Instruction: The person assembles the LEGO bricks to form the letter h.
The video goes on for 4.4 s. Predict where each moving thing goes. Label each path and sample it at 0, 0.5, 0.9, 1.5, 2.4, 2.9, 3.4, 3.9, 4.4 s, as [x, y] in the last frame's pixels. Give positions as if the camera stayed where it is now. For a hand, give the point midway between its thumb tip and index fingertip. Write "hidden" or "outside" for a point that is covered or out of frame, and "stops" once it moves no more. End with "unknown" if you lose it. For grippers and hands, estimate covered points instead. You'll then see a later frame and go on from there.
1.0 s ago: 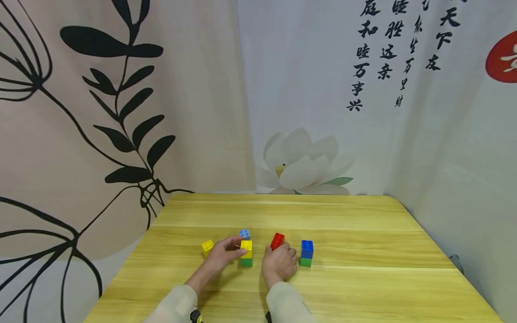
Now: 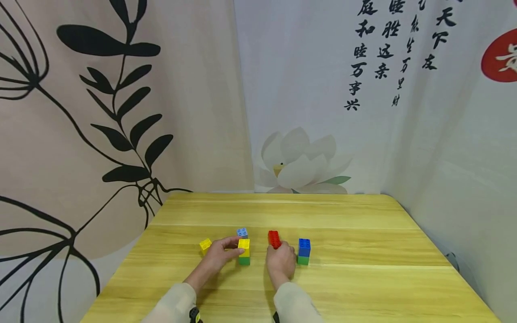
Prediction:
long red brick: [274, 239] [264, 228] [262, 215] [281, 211] [296, 220] [297, 229] [294, 234] [292, 238] [291, 240]
yellow and green brick stack: [244, 252] [244, 252] [246, 252] [257, 251] [275, 251] [281, 251] [284, 252] stops
left hand: [239, 244] [239, 245] [240, 245] [251, 245] [269, 246] [276, 245] [279, 246] [281, 246] [280, 240]
right hand: [270, 246] [262, 232] [261, 219] [282, 214] [297, 222] [298, 229] [295, 234] [293, 237] [292, 239]

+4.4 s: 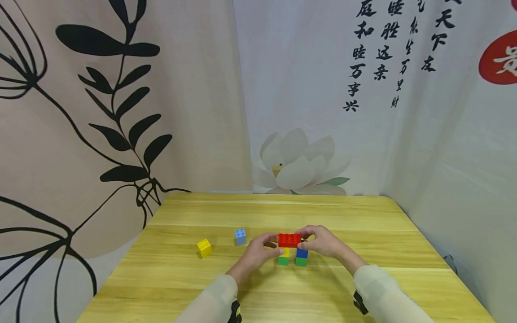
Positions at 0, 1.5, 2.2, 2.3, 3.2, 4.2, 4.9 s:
right hand: [290, 240] [295, 241] [301, 244] [300, 245] [299, 247] [294, 241] [294, 241]

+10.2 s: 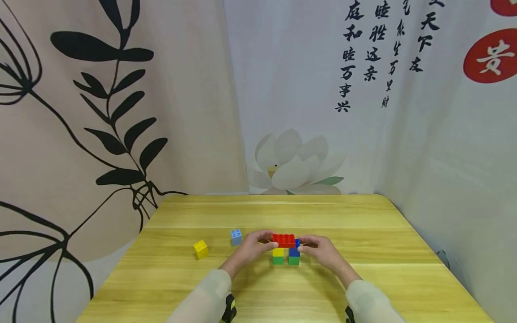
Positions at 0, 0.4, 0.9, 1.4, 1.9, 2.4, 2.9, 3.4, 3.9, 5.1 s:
left hand: [273, 239] [272, 239] [270, 241] [262, 236] [237, 226] [208, 222] [188, 235] [192, 246] [194, 248] [194, 244]

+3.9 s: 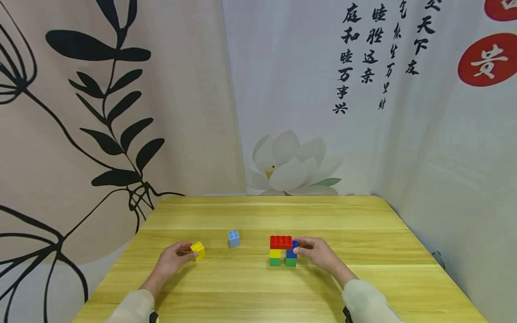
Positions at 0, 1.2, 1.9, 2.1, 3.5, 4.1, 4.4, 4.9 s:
yellow square brick: [198, 251] [198, 247] [208, 234] [213, 232] [256, 220] [266, 224] [270, 227] [275, 231]
left hand: [191, 250] [191, 245] [201, 231] [204, 229] [247, 218] [258, 222] [263, 225] [268, 228]

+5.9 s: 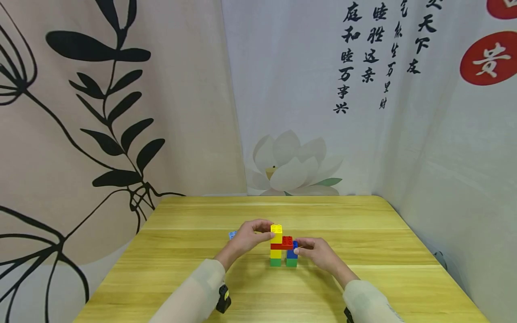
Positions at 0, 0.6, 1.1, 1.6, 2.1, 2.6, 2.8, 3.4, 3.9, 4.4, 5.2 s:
left hand: [271, 230] [271, 230] [271, 231] [271, 231] [271, 231] [272, 231] [272, 232] [271, 231] [270, 231] [266, 231] [237, 215]

